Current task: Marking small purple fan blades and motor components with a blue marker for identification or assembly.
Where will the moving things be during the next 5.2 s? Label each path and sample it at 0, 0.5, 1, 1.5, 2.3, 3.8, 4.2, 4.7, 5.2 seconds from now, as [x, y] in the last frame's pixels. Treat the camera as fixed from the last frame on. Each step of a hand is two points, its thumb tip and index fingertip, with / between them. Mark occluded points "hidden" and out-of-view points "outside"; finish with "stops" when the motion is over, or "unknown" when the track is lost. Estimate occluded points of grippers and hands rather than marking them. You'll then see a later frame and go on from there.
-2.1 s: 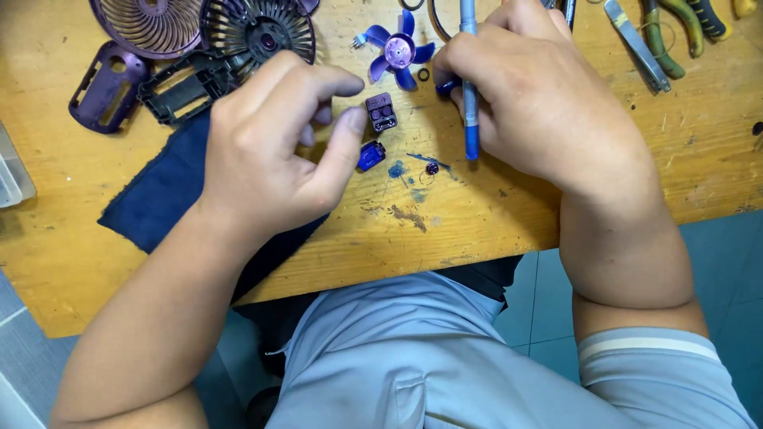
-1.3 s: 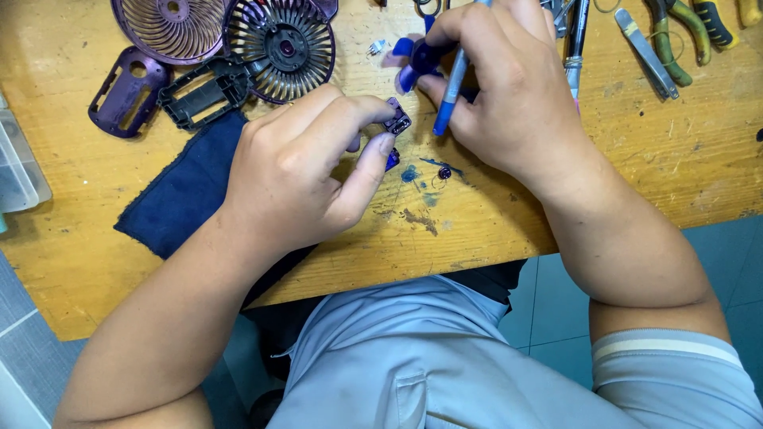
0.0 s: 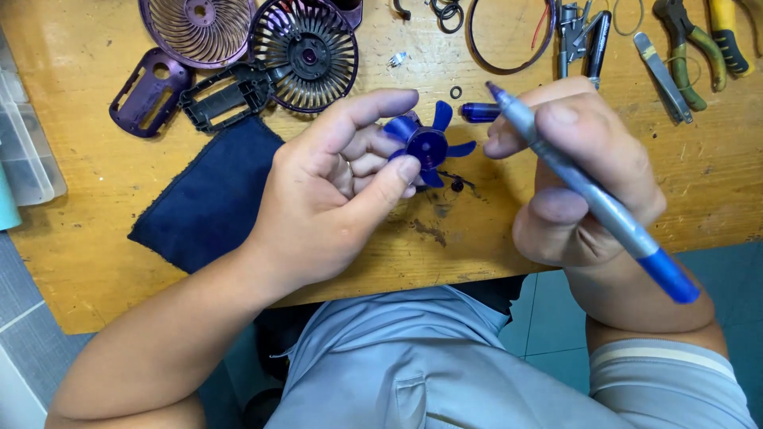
small purple-blue fan propeller: [427, 147] [430, 149] [426, 151] [426, 151] [426, 151] [440, 160] [458, 173] [450, 162] [451, 166]
blue and silver marker: [593, 193] [580, 207] [562, 205] [558, 207] [557, 208] [571, 126] [606, 119] [518, 87] [631, 147]
left hand: [413, 168]/[411, 100] [415, 177]/[415, 103] [415, 180]/[414, 103] [416, 179]/[415, 105] [413, 173]/[417, 108] [406, 164]/[410, 144] [398, 163]/[434, 164] [407, 165]/[415, 160] [415, 168]/[412, 164]
right hand: [557, 197]/[547, 116] [503, 194]/[507, 164] [484, 193]/[487, 165] [479, 196]/[483, 167] [480, 199]/[484, 167] [510, 147]/[537, 111] [570, 83]/[561, 66] [486, 118]/[492, 86] [574, 129]/[596, 94]

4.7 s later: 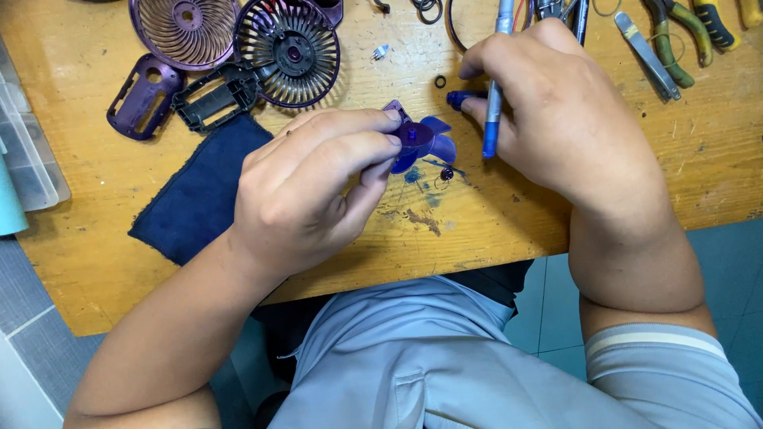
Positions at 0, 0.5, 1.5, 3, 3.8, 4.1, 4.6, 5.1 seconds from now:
small purple-blue fan propeller: [417, 139] [418, 144] [417, 161] [433, 155] stops
blue and silver marker: [497, 74] [594, 117] [544, 117] [578, 240] [574, 236] [574, 218] [579, 218] [570, 238]
left hand: [385, 150]/[391, 144] [393, 153]/[388, 148] [405, 176]/[386, 140] [402, 170]/[408, 151] stops
right hand: [469, 106]/[472, 74] [540, 104]/[558, 68] [453, 160]/[495, 116] [509, 227]/[512, 191] [508, 223]/[504, 190] [508, 207]/[504, 173] [517, 207]/[511, 175] [506, 226]/[494, 194]

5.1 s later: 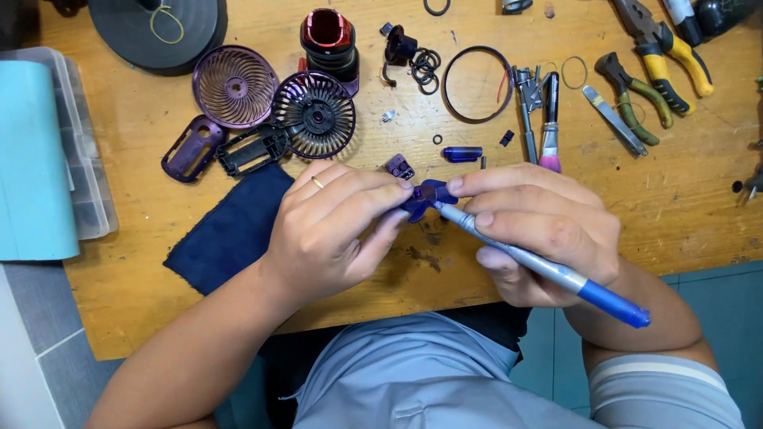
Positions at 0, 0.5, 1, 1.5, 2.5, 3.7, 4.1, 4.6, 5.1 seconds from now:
blue and silver marker: [540, 263] [541, 260] [547, 265] [548, 262] [556, 261] [553, 259] [560, 246] [559, 244] [554, 250]
right hand: [488, 253]/[478, 228] [487, 251]/[480, 222] [492, 258]/[489, 228] [491, 252]/[488, 223] [493, 249]/[492, 224] [493, 249]/[492, 224] [494, 228]/[493, 209] [489, 225]/[486, 209] [485, 232]/[486, 215]

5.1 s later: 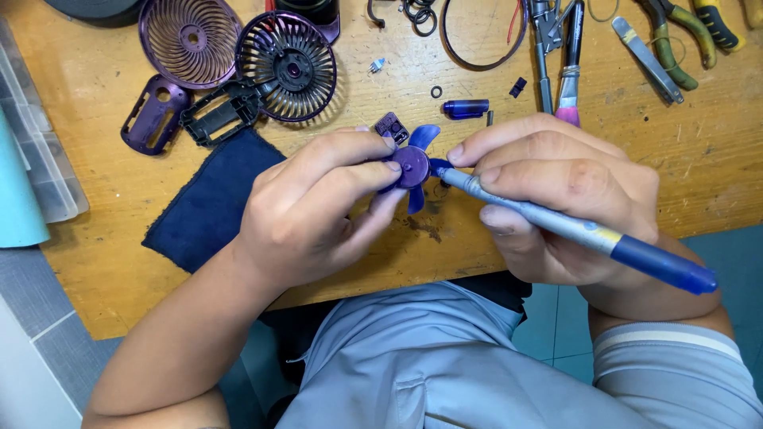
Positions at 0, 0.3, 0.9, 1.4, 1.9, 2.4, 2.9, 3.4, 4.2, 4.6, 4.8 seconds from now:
small purple-blue fan propeller: [412, 166] [407, 169] [409, 181] [406, 178] stops
blue and silver marker: [573, 229] [554, 218] [542, 235] [545, 242] [546, 247] [536, 248] [555, 251] [548, 257] [554, 261] [548, 255] [545, 258]
left hand: [399, 184]/[394, 170] [405, 185]/[398, 152] [408, 202]/[413, 160] [408, 201]/[409, 156] [409, 198]/[409, 157] [405, 190]/[397, 135] [409, 198]/[395, 130] [405, 192]/[399, 140] [408, 195]/[403, 142] [405, 191]/[403, 142] [405, 189]/[401, 138]
right hand: [490, 208]/[491, 186] [486, 208]/[479, 188] [480, 227]/[474, 201] [480, 234]/[471, 203] [475, 236]/[470, 205] [469, 232]/[468, 199] [484, 237]/[475, 208] [469, 238]/[475, 209] [476, 253]/[471, 219] [470, 237]/[475, 203] [468, 239]/[474, 207]

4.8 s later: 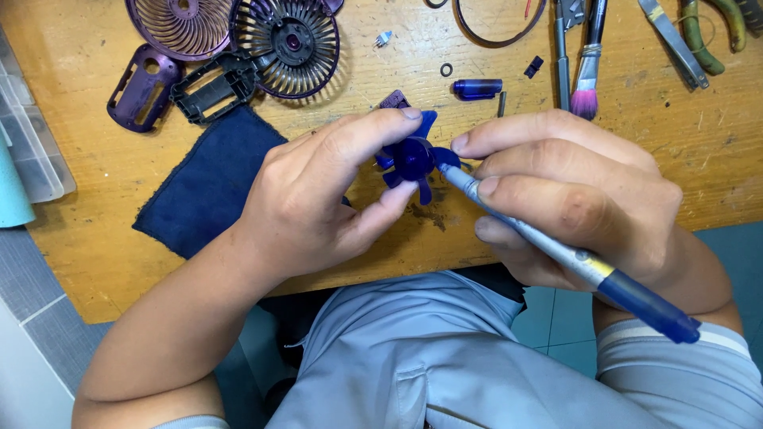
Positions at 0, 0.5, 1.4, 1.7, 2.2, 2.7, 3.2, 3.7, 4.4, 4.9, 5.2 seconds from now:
small purple-blue fan propeller: [415, 157] [415, 162] [425, 178] [432, 186] [429, 176] [422, 184] [418, 149] [428, 160] [429, 160] [430, 170] [431, 174]
blue and silver marker: [566, 251] [560, 246] [523, 139] [526, 154] [520, 159] [520, 169] [638, 188] [611, 204] [600, 217] [599, 226] [597, 237]
left hand: [412, 173]/[409, 118] [409, 173]/[412, 128] [419, 209]/[397, 107] [419, 224]/[414, 116] [405, 216]/[425, 151] [394, 227]/[441, 158] [396, 201]/[430, 124] [409, 213]/[440, 126] [413, 218]/[440, 130] [410, 219]/[443, 134] [411, 222]/[439, 140]
right hand: [481, 230]/[488, 195] [474, 225]/[485, 188] [467, 140]/[492, 132] [461, 158]/[492, 144] [460, 171]/[486, 164] [458, 179]/[489, 176] [556, 201]/[541, 161] [516, 205]/[514, 172] [509, 212]/[512, 180] [512, 225]/[514, 194] [499, 226]/[511, 203]

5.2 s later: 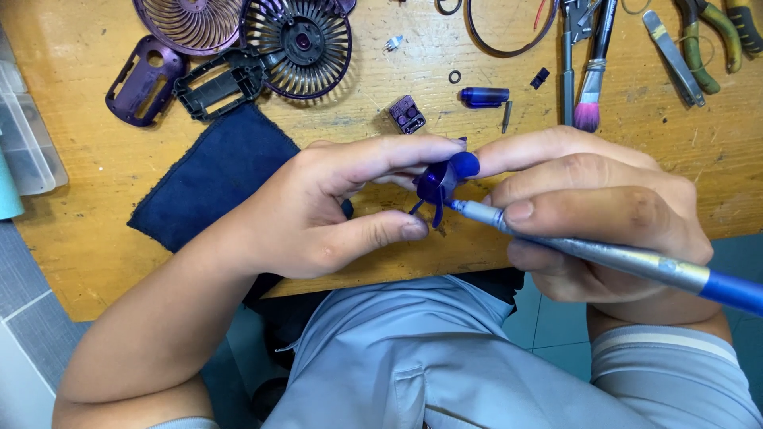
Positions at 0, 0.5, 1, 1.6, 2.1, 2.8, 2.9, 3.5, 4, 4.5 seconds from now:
blue and silver marker: [608, 251] [606, 256] [605, 267] [603, 261] [593, 264] [621, 256] [617, 261] [609, 280] [611, 266] [610, 267]
left hand: [419, 228]/[450, 148] [428, 231]/[455, 155] [431, 226]/[450, 154] [436, 206]/[438, 133] [431, 195]/[435, 128] [434, 217]/[431, 121] [433, 220]/[435, 119] [432, 224]/[437, 127] stops
right hand: [510, 237]/[523, 215] [504, 237]/[532, 218] [497, 227]/[526, 219] [511, 236]/[515, 204] [500, 238]/[505, 201] [533, 233]/[556, 216] [527, 245]/[544, 206] [531, 248]/[514, 217] [543, 231]/[512, 212] [532, 240]/[530, 200]

